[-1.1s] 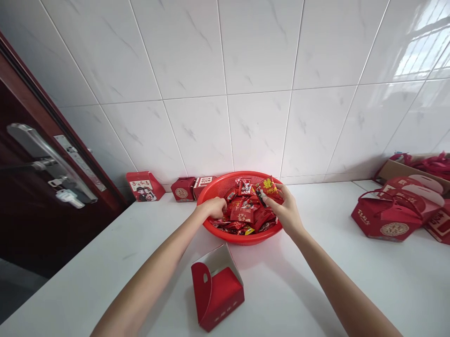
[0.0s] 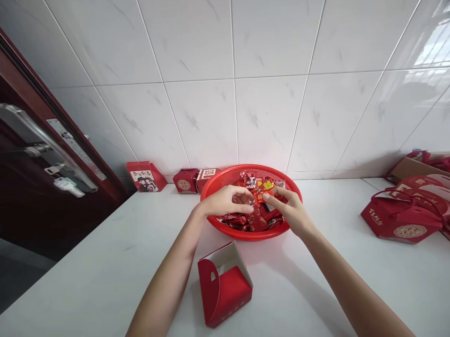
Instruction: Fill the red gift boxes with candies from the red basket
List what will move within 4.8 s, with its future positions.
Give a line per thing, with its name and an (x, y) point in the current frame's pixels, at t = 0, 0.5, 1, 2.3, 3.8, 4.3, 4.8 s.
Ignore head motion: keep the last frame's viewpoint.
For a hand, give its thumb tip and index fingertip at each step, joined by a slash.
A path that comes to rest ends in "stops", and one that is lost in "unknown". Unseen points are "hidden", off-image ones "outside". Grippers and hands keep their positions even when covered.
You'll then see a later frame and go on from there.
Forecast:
small orange-red wrapped candy: (247, 198) (262, 196) (260, 198) (261, 196) (260, 197) (259, 199) (254, 209)
dark brown wrapped candy: hidden hidden hidden hidden (250, 189) (249, 193) (239, 199)
left hand: (254, 214)/(253, 205) (234, 205)/(237, 208) (217, 186)/(221, 185) (236, 218)/(248, 208) (252, 191)/(251, 184) (257, 195)/(253, 190) (253, 217)/(254, 196)
right hand: (261, 193)/(272, 205) (262, 193)/(276, 205) (262, 193)/(273, 205) (263, 192)/(272, 204) (262, 193)/(268, 203) (259, 195)/(266, 205) (256, 203)/(256, 210)

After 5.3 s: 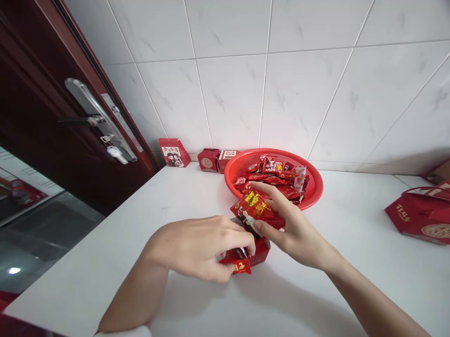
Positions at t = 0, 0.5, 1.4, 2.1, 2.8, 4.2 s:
red gift box with gold emblem: (255, 248) (224, 256) (265, 259) (259, 273) (249, 278) (227, 283)
red and yellow snack packets: (257, 211) (257, 213) (303, 246) (272, 228) (258, 218) (257, 275)
small orange-red wrapped candy: (238, 266) (219, 249) (243, 262) (243, 271) (237, 278) (217, 258)
dark brown wrapped candy: (239, 253) (215, 235) (239, 249) (239, 252) (236, 258) (217, 236)
left hand: (225, 265)/(242, 268) (211, 249)/(218, 251) (228, 262)/(241, 265) (232, 265)/(248, 270) (229, 268)/(238, 282) (214, 253)/(221, 255)
right hand: (256, 220)/(248, 185) (256, 220)/(251, 215) (304, 247)/(310, 253) (271, 233)/(277, 229) (256, 213)/(258, 219) (251, 278)/(261, 276)

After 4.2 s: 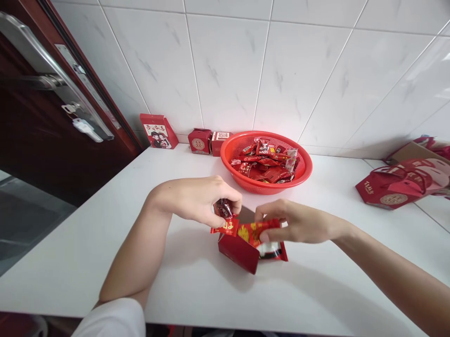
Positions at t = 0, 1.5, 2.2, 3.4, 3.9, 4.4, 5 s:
red gift box with gold emblem: (240, 243) (245, 240) (248, 241) (241, 247) (249, 255) (250, 252) (258, 241)
red and yellow snack packets: (262, 238) (247, 231) (243, 241) hidden (253, 254) stops
small orange-red wrapped candy: (226, 227) hidden (237, 228) (268, 259) (258, 244) hidden hidden
dark brown wrapped candy: (224, 208) (234, 232) (228, 214) (254, 228) hidden hidden (259, 224)
left hand: (222, 223)/(229, 224) (217, 233)/(221, 243) (229, 222)/(233, 229) (255, 239)/(258, 240) (222, 262)/(226, 263) (225, 265)/(232, 261) (251, 224)/(269, 227)
right hand: (258, 240)/(265, 239) (257, 234)/(255, 240) (249, 252)/(250, 258) (273, 255)/(267, 272) (261, 243)/(269, 260) (264, 241)/(261, 248) (257, 230)/(262, 229)

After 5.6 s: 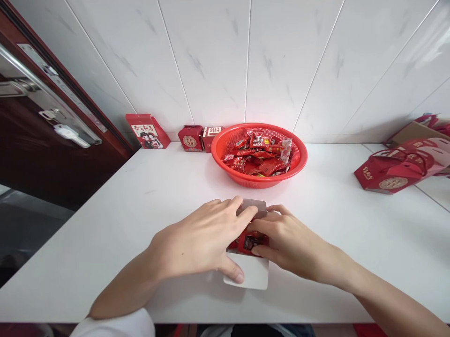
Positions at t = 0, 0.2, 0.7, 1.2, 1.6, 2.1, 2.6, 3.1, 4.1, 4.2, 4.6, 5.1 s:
red gift box with gold emblem: (249, 246) (248, 247) (254, 229) (272, 215) (275, 213) (272, 211) (274, 212) (271, 214) (294, 212) (294, 210) (301, 207) (351, 177)
left hand: (243, 277)/(252, 226) (244, 276)/(258, 219) (249, 259)/(268, 194) (258, 203)/(260, 183) (273, 204)/(270, 196) (251, 204)/(265, 190) (263, 206)/(271, 193) (261, 197)/(267, 199) (274, 201)/(276, 187) (277, 208)/(280, 192) (285, 205)/(287, 193) (276, 206)/(278, 201)
right hand: (253, 241)/(248, 246) (252, 237)/(242, 244) (273, 216)/(278, 205) (292, 197)/(299, 212) (295, 197)/(298, 202) (296, 194)/(294, 193) (298, 195)/(293, 185) (279, 215)/(271, 207) (287, 220)/(281, 193) (288, 220)/(281, 192) (294, 217)/(289, 190) (358, 181)/(347, 160)

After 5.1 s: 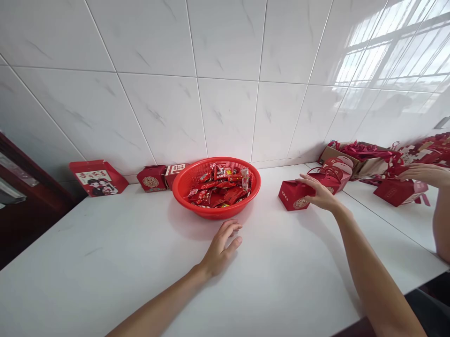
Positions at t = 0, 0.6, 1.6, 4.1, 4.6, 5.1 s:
red gift box with gold emblem: (296, 195) (310, 194) stops
red gift box with ribbon: hidden hidden hidden outside (203, 269) (188, 275)
left hand: (241, 236)/(244, 230) (239, 235)/(243, 231) (234, 240)/(241, 233) outside/(125, 267) (218, 270)/(221, 226) (189, 244)/(213, 229)
right hand: (304, 196)/(293, 181) (278, 199)/(275, 191) (246, 232)/(259, 241) (233, 269)/(249, 278) (242, 244)/(235, 238) (197, 268)/(196, 263)

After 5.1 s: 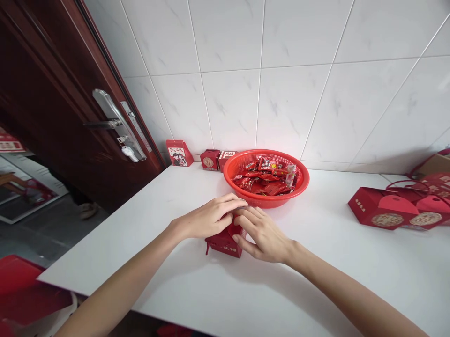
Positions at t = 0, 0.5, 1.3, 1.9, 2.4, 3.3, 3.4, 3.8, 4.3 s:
red gift box with ribbon: (226, 237) (230, 233) (237, 237) (259, 234) (262, 235) (262, 238) (261, 240) (259, 232) (261, 234)
left hand: (231, 214)/(251, 209) (231, 225)/(244, 205) (228, 211)/(236, 219) (240, 238)/(242, 245) (253, 237)/(257, 230) (255, 236)/(256, 208) (256, 241)/(253, 207) (255, 226)/(252, 201) (255, 169)/(256, 172)
right hand: (234, 234)/(233, 231) (226, 233)/(228, 220) (256, 234)/(263, 240) (273, 224)/(265, 210) (272, 238)/(266, 212) (279, 236)/(267, 216) (281, 235)/(267, 219) (285, 213)/(278, 205) (278, 171)/(277, 161)

